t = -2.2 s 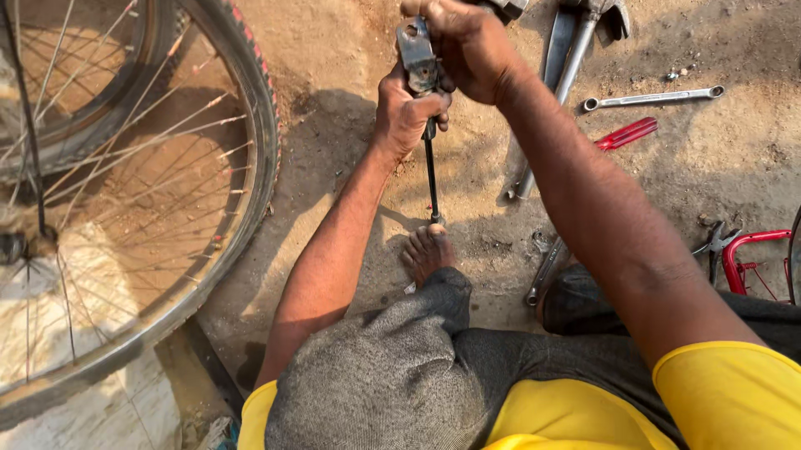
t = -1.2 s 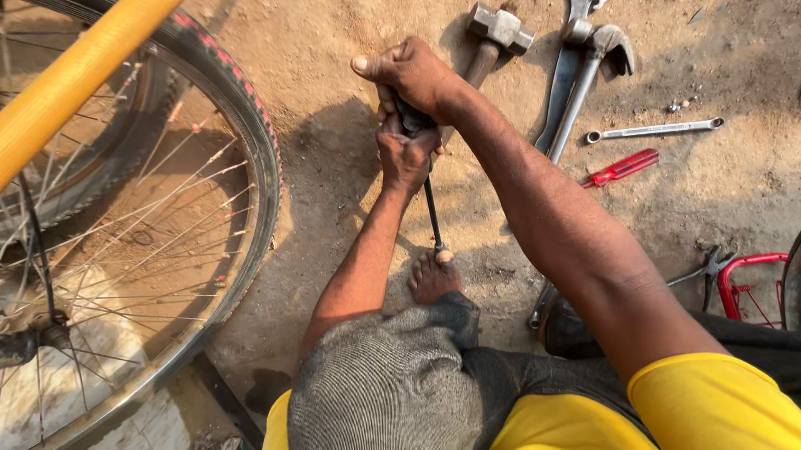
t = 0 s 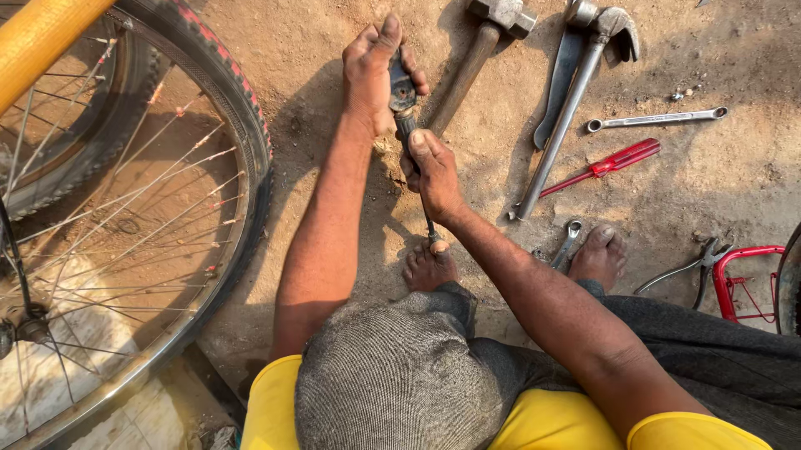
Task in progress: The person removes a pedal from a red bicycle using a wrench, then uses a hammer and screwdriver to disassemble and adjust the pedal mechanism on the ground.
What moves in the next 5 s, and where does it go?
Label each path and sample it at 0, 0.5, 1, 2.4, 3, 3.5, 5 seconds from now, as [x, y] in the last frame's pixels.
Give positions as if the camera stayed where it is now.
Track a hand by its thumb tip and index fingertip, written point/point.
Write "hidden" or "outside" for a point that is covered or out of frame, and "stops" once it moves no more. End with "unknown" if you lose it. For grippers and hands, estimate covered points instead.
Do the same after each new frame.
black bicycle kickstand: [412, 148] [409, 158] [412, 174] [417, 157] [438, 146] [444, 154] [432, 164]
small sledgehammer with wooden handle: [484, 44] [484, 44] [484, 44] [484, 44] [480, 37] [549, 25] [521, 4]
left hand: [388, 29]/[399, 47] [352, 62]/[365, 51] [391, 74]/[372, 93] [381, 75]/[385, 100] [412, 68]/[417, 86] [413, 77]/[417, 95] [399, 93]/[405, 108]
right hand: [418, 136]/[408, 154] [419, 141]/[403, 159] [422, 162]/[397, 172] [419, 79]/[420, 96] [455, 47]/[480, 66] [530, 62]/[535, 26] [492, 50]/outside

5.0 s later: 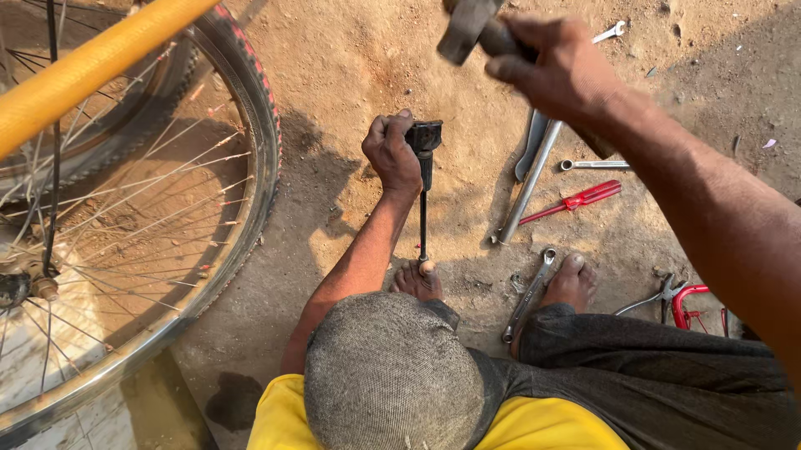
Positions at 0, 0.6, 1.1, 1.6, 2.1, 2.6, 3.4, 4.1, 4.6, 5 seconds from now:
black bicycle kickstand: [425, 181] [432, 182] [417, 174] [418, 197] [437, 199] [441, 189] [430, 179] [431, 207] [437, 190] [447, 182]
small sledgehammer with wooden handle: [511, 50] [470, 87] [491, 96] [484, 122] [523, 95] [522, 125] [487, 131] [479, 177] [441, 140] [441, 140]
left hand: [402, 117]/[405, 130] [404, 115]/[414, 122] [392, 100]/[395, 120] [391, 115]/[389, 147] [422, 127]/[420, 148] [424, 124]/[426, 147] [415, 119]/[417, 129] [415, 129]/[401, 146] [415, 126]/[414, 137] [422, 147]/[424, 152]
right hand: [486, 83]/[481, 44] [470, 104]/[468, 82] [472, 101]/[479, 100] [466, 127]/[472, 123] [513, 132]/[517, 69] [493, 158]/[503, 100] [481, 155]/[484, 151] [482, 191]/[486, 181] [428, 102]/[425, 127] [442, 94]/[426, 132]

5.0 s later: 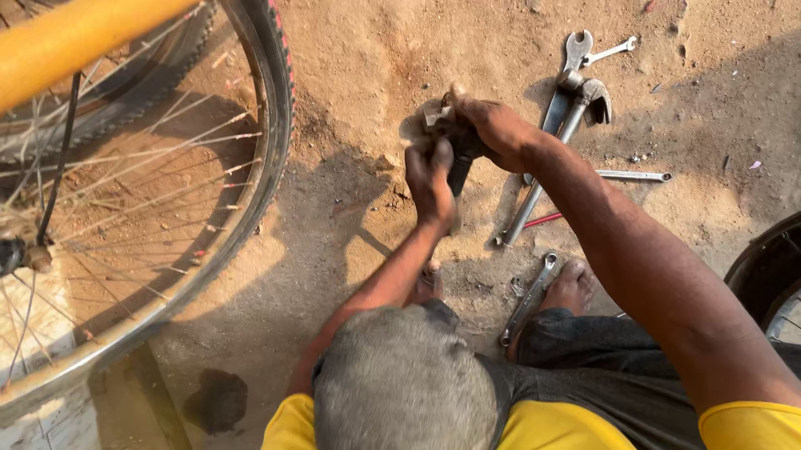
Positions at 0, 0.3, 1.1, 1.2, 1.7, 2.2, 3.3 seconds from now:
black bicycle kickstand: [458, 175] [467, 172] [454, 169] [452, 172] [417, 175] [423, 179] [431, 185]
left hand: [437, 138]/[435, 144] [486, 173]/[471, 169] [468, 108]/[456, 101] [471, 117]/[458, 117] [438, 95]/[408, 120] [437, 107]/[408, 131] [444, 109]/[430, 134]
right hand: [461, 86]/[440, 124] [481, 86]/[462, 118] [491, 108]/[460, 111] [480, 129]/[457, 133] [390, 176]/[401, 180] [401, 187]/[403, 181] [457, 123]/[446, 141]

